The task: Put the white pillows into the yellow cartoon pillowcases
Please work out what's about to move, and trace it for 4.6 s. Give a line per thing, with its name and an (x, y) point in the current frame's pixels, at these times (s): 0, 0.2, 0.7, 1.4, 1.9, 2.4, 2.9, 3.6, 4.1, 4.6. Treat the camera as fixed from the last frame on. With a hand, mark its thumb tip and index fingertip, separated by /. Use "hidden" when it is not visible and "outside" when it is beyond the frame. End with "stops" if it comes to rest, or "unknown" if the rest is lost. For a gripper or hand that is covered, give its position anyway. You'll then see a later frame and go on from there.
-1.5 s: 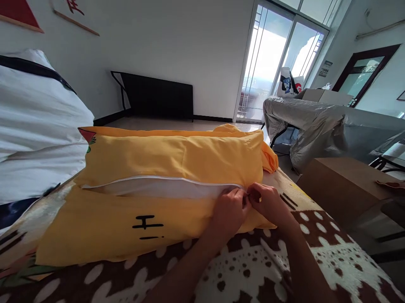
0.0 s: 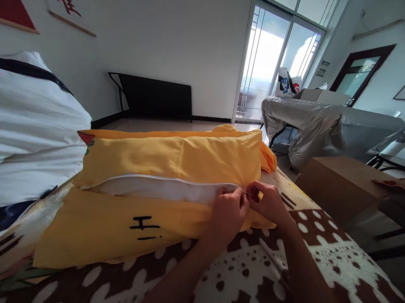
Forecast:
left hand: (244, 195)/(245, 201) (244, 196)/(247, 202) (244, 196)/(247, 201) (242, 195)/(243, 201) (237, 193)/(237, 199) (236, 191)/(236, 196) (224, 188)/(222, 195) (222, 195)/(224, 195) (206, 193)/(205, 199) (173, 205)/(179, 206)
right hand: (249, 197)/(249, 197) (250, 197)/(249, 195) (250, 196)/(250, 196) (248, 197)/(248, 195) (253, 194)/(254, 193) (242, 191)/(237, 188) (242, 187)/(239, 189) (230, 195)/(223, 187) (232, 192)/(226, 194) (215, 201)/(208, 198)

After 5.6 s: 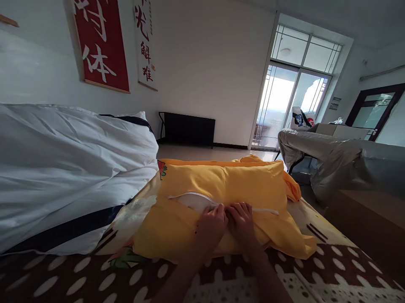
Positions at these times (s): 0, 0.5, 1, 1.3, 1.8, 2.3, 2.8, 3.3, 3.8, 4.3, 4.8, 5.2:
left hand: (222, 213)/(223, 215) (223, 214)/(225, 217) (227, 209)/(227, 213) (227, 210)/(229, 213) (224, 213)/(226, 213) (225, 209)/(226, 213) (223, 213)/(224, 218) (198, 209)/(197, 217) (157, 236)/(167, 239) (154, 241)/(160, 250) (149, 226)/(151, 236) (149, 224)/(147, 234)
right hand: (228, 214)/(224, 212) (231, 210)/(227, 212) (228, 212)/(224, 213) (228, 212)/(224, 214) (227, 214)/(222, 209) (231, 210)/(227, 213) (239, 213)/(238, 217) (244, 217)/(242, 222) (220, 224)/(218, 229) (169, 245)/(164, 248) (177, 235)/(176, 243) (178, 244)/(175, 249)

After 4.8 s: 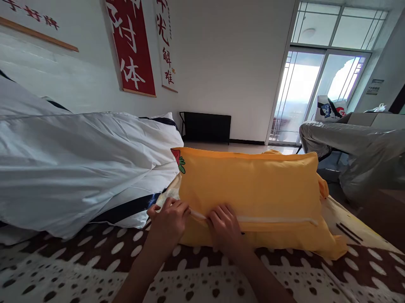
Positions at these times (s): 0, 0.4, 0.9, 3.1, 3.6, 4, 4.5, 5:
pillow in yellow cartoon pillowcase: (248, 200) (249, 201) (250, 204) hidden (250, 232) (246, 236) (254, 240) (258, 244)
right hand: (210, 217)/(209, 224) (210, 224)/(208, 229) (208, 249)/(205, 246) unknown

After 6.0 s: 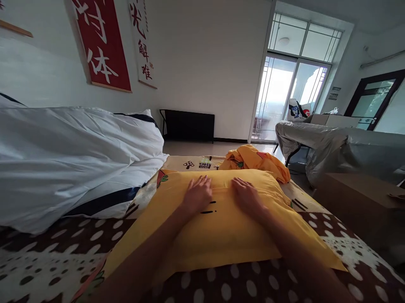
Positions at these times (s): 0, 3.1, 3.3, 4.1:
pillow in yellow cartoon pillowcase: (220, 214) (222, 221) (220, 230) (222, 230)
left hand: (209, 189)/(211, 179) (139, 206)/(139, 211) unknown
right hand: (235, 187)/(230, 182) (301, 212)/(300, 219) (298, 216)/(295, 214) (269, 216)/(264, 215)

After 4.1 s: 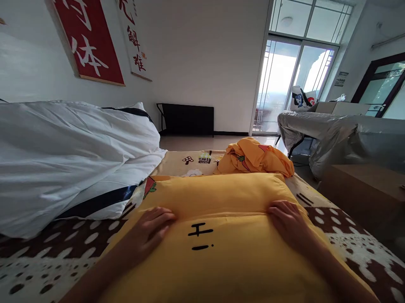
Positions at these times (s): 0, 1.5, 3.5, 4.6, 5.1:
pillow in yellow cartoon pillowcase: (221, 232) (222, 236) (217, 203) (224, 226) (226, 229)
right hand: (272, 216)/(267, 214) (299, 217)/(293, 202) (321, 149)/(306, 156) (262, 180)/(259, 180) (301, 197)/(297, 202)

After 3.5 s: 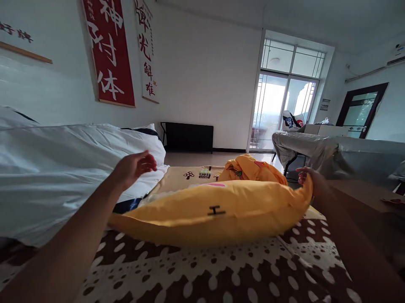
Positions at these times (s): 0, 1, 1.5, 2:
pillow in yellow cartoon pillowcase: (218, 213) (224, 238) (227, 238) (223, 237)
right hand: (302, 164)/(293, 170) (258, 192)/(256, 193) (294, 208)/(291, 214) (294, 204)/(294, 210)

